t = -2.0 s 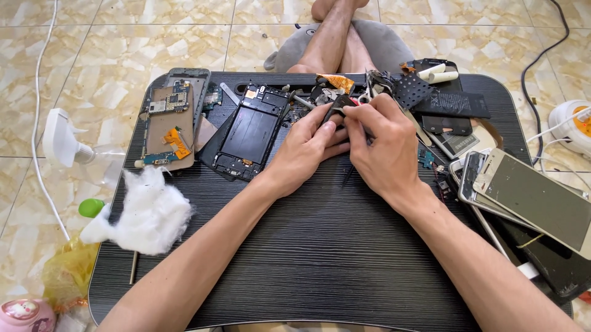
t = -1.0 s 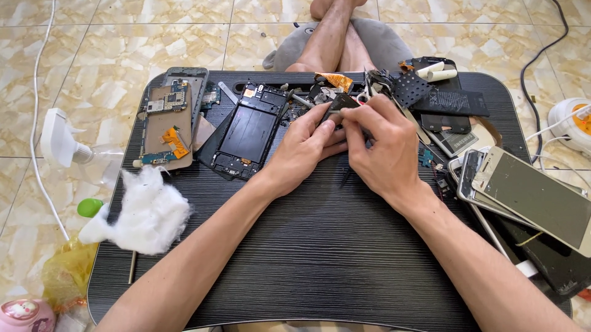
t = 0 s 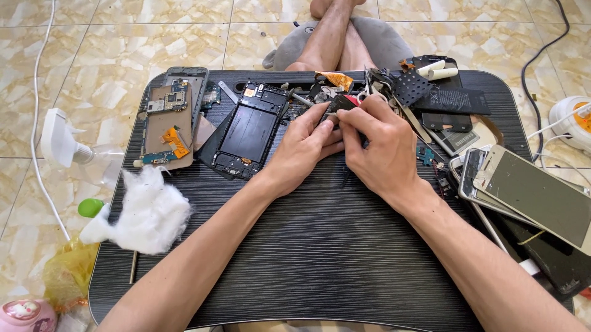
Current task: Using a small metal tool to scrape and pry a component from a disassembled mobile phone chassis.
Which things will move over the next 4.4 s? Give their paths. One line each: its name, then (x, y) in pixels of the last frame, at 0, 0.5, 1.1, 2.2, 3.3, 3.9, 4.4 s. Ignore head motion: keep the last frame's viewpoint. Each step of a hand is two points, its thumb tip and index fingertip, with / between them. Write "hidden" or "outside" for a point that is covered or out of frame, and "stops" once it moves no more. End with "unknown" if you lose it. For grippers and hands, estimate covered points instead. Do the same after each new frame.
small metal scraping tool: (333, 113) (339, 109) (342, 103) (341, 104) (341, 105) (343, 102) (339, 108)
right hand: (343, 117)/(338, 118) (347, 113)/(343, 111) (353, 108)/(348, 105) (352, 110)/(348, 108) (351, 110)/(347, 110) (353, 109)/(350, 107) (348, 111)/(344, 109)

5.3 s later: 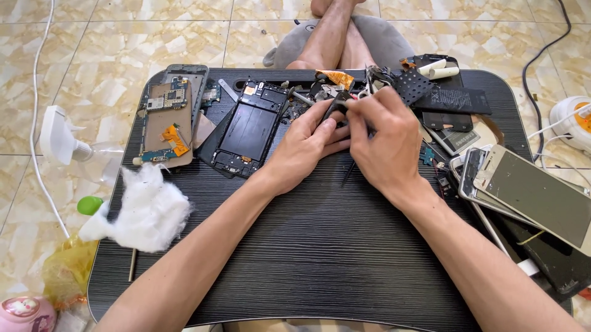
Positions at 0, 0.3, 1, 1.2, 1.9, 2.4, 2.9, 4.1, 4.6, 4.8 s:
small metal scraping tool: (343, 102) (344, 103) (339, 108) (346, 102) (342, 103) (338, 108) (335, 111) stops
right hand: (354, 108)/(346, 108) (353, 110)/(348, 107) (348, 113)/(345, 112) (355, 110)/(351, 106) (351, 111)/(348, 109) (347, 114)/(344, 111) stops

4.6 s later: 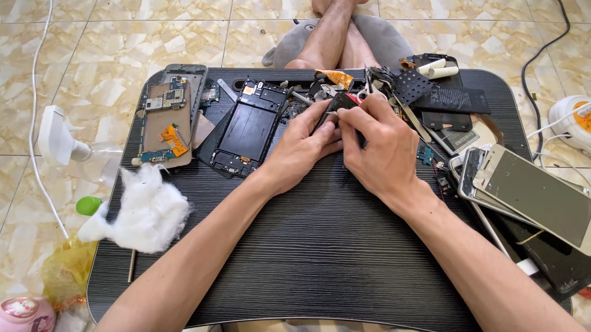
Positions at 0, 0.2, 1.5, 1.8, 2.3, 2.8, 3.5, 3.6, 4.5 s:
small metal scraping tool: (332, 113) (334, 112) (339, 104) (333, 113) (330, 119) (330, 120) (345, 102) stops
left hand: (329, 122)/(344, 97) (331, 121)/(346, 95) (340, 130)/(350, 93) (332, 132)/(347, 92) (330, 131)/(346, 95) (331, 129)/(346, 93) (338, 126)/(348, 95) (335, 116)/(349, 94) (332, 118)/(348, 97)
right hand: (344, 118)/(340, 116) (344, 117)/(340, 114) (350, 108)/(345, 108) (343, 116)/(338, 116) (340, 122)/(334, 122) (340, 122)/(334, 123) (357, 109)/(351, 103) stops

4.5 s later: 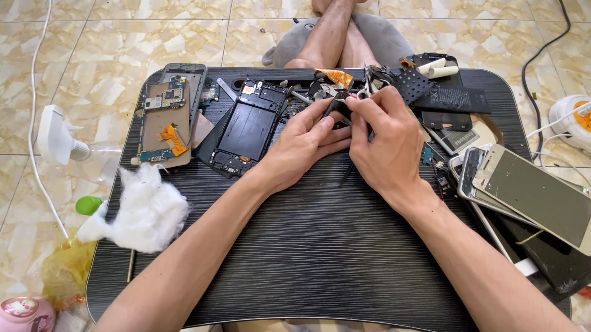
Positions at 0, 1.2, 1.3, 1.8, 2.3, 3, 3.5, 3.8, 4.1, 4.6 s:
small metal scraping tool: (342, 101) (340, 106) (346, 101) (342, 105) (358, 100) (348, 102) (348, 104) (345, 105) stops
left hand: (332, 118)/(347, 96) (329, 119)/(344, 99) (330, 120)/(345, 100) (328, 119)/(344, 100) (334, 112)/(345, 96) (331, 113)/(345, 99) (328, 111)/(342, 102) (329, 114)/(346, 104) (333, 115)/(347, 104) (332, 119)/(348, 109)
right hand: (357, 110)/(348, 102) (354, 113)/(345, 109) (359, 109)/(352, 104) (357, 112)/(348, 110) (362, 106)/(359, 95) (362, 110)/(354, 102) (361, 112)/(354, 105) (358, 111)/(349, 107) stops

